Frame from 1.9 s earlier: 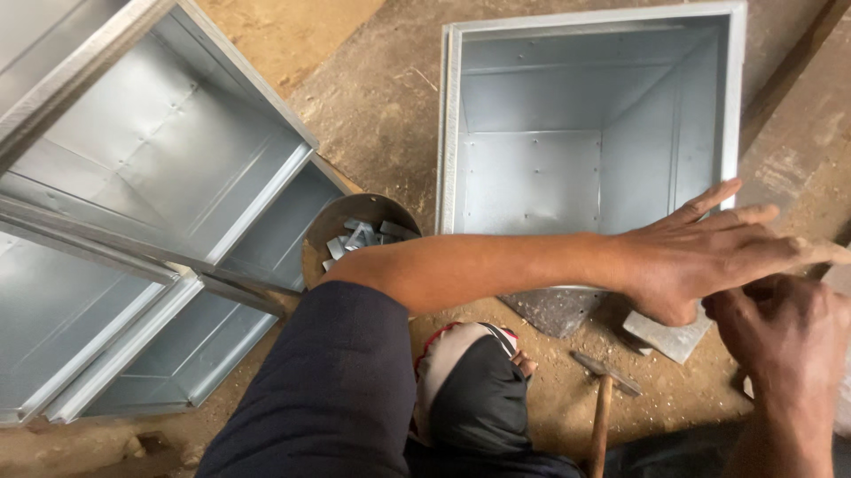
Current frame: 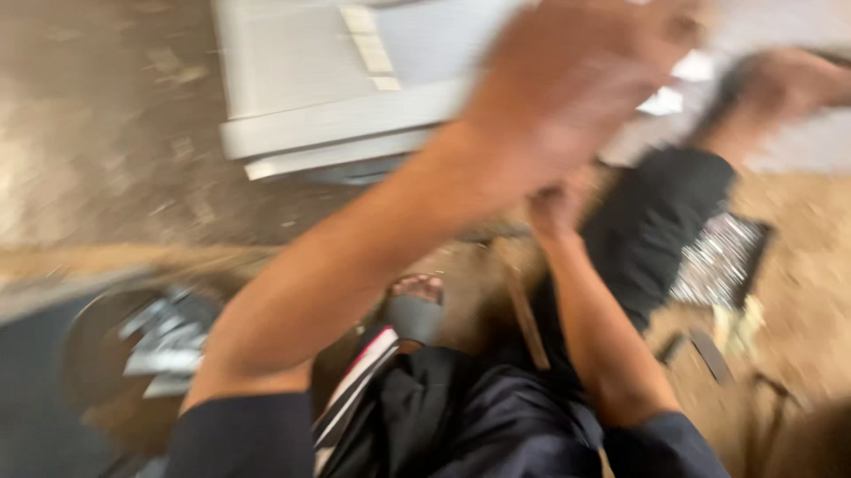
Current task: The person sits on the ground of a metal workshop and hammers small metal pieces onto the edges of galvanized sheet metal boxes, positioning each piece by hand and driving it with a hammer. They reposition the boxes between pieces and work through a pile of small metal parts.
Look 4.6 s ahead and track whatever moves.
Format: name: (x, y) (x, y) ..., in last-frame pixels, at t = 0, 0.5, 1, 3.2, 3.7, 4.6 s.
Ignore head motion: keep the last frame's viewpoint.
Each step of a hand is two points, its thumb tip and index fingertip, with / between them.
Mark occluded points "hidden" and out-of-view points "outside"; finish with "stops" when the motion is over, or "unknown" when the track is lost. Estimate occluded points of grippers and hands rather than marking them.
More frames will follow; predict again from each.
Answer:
galvanized sheet metal box: (386, 73) (348, 113) (508, 175) (447, 155) (479, 146) (327, 110)
L-shaped metal corner piece: hidden hidden hidden (545, 165) (595, 178) (575, 251)
left hand: (643, 66)/(674, 28) (561, 111)/(589, 88) (492, 139)/(502, 125) (374, 124)/(408, 81) (447, 152)/(472, 81) (427, 213)/(438, 196)
right hand: (541, 169)/(537, 160) (579, 195)/(592, 177) (674, 295)/(679, 291) (551, 190)/(553, 188) (575, 188)/(590, 191) (579, 267)/(580, 256)

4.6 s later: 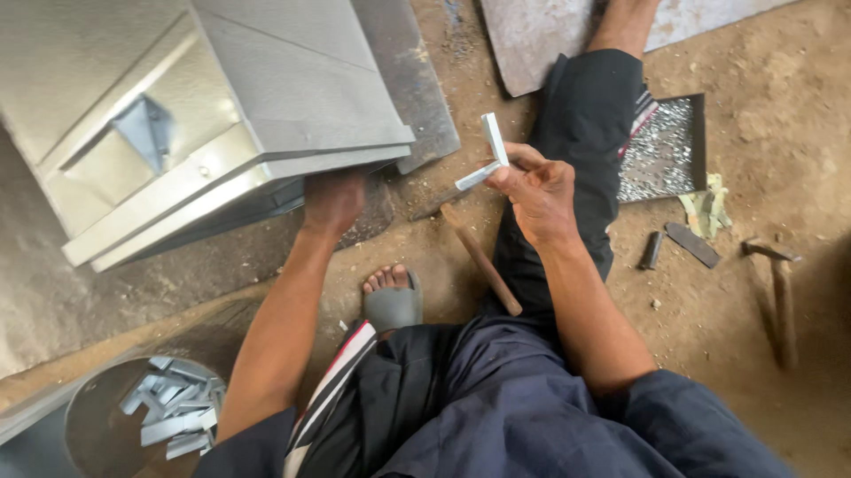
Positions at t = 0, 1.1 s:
galvanized sheet metal box: (213, 113) outside
L-shaped metal corner piece: (489, 159) outside
left hand: (358, 182)/(362, 162) (231, 119)/(194, 76)
right hand: (497, 173)/(497, 163) outside

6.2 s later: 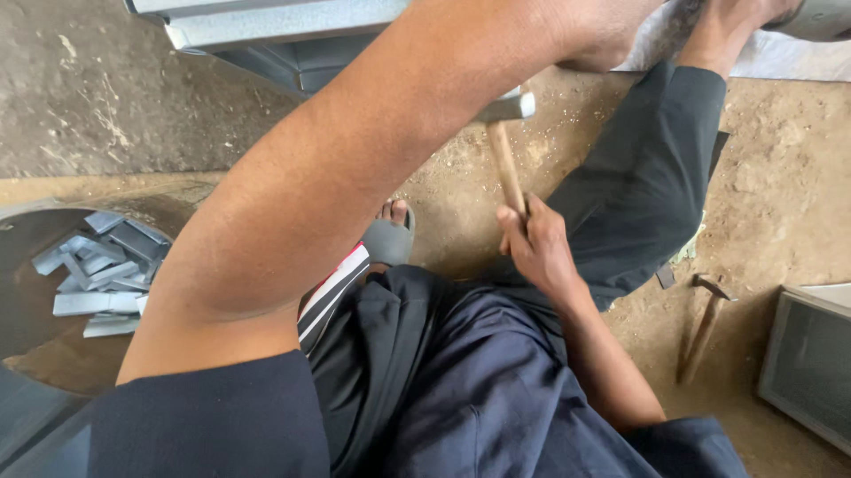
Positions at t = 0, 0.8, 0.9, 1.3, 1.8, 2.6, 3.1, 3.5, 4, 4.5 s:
galvanized sheet metal box: hidden (319, 46) (317, 41) (319, 57) (314, 53) (317, 47) (319, 40) (316, 59) outside outside
wooden-handled hammer: (505, 166) (523, 141) (525, 138) (538, 138) (548, 135) (541, 133) (528, 129) (549, 135) (474, 193) (484, 210)
right hand: (506, 211)/(514, 227) (523, 152)/(523, 189) (523, 153)/(523, 190) (527, 154)/(527, 179) (534, 154)/(529, 180) (534, 154)/(527, 180) (524, 151)/(526, 181) (534, 154)/(528, 181) (481, 211)/(485, 233) (571, 28)/outside

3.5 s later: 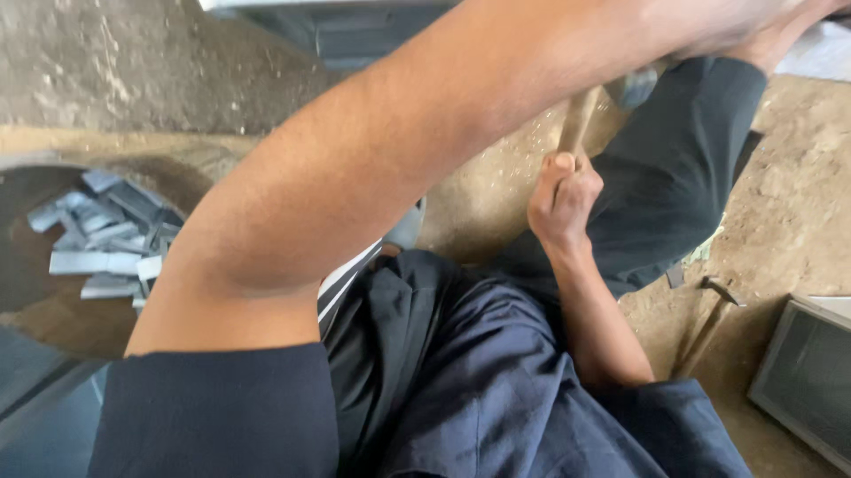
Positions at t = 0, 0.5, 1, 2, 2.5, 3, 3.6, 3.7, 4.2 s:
galvanized sheet metal box: (332, 24) outside outside outside outside outside outside outside outside
wooden-handled hammer: (576, 126) (488, 181) (497, 200) stops
left hand: (784, 31)/(703, 39) outside (629, 45)/outside (331, 85)/(311, 22) (305, 22)/outside outside outside (813, 34)/(814, 17) outside
right hand: (557, 146)/(547, 173) (494, 201)/(496, 223) (624, 12)/outside (667, 11)/(683, 2) (689, 29)/outside (757, 13)/outside (690, 15)/(712, 3) (681, 12)/outside (737, 120)/(729, 116)

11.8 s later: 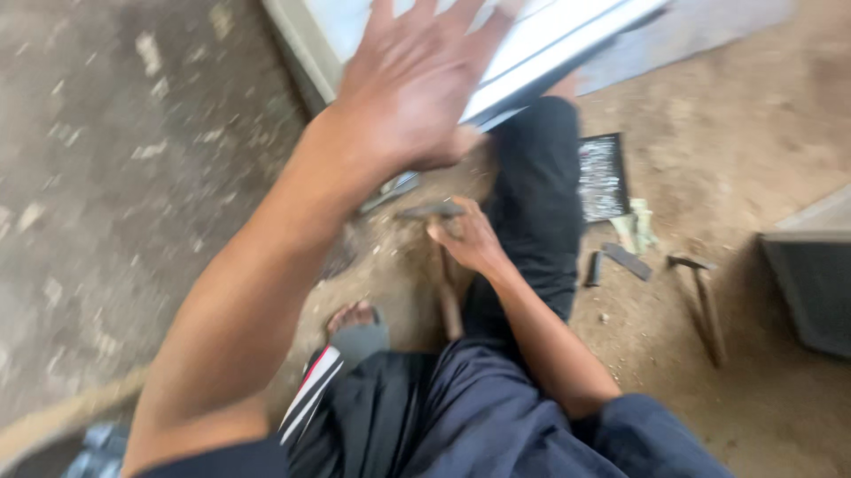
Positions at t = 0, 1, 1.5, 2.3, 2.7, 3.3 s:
galvanized sheet metal box: (512, 46) (81, 203) (139, 211) (219, 221) stops
wooden-handled hammer: (444, 266) (414, 279) stops
L-shaped metal corner piece: hidden hidden hidden hidden (234, 342) (367, 259)
left hand: (464, 136)/(502, 3) outside unknown
right hand: (429, 224)/(446, 208) (397, 115)/(382, 98) (439, 231)/(437, 238) (438, 231)/(436, 238) (402, 244)/(399, 247) (385, 252)/(376, 242)

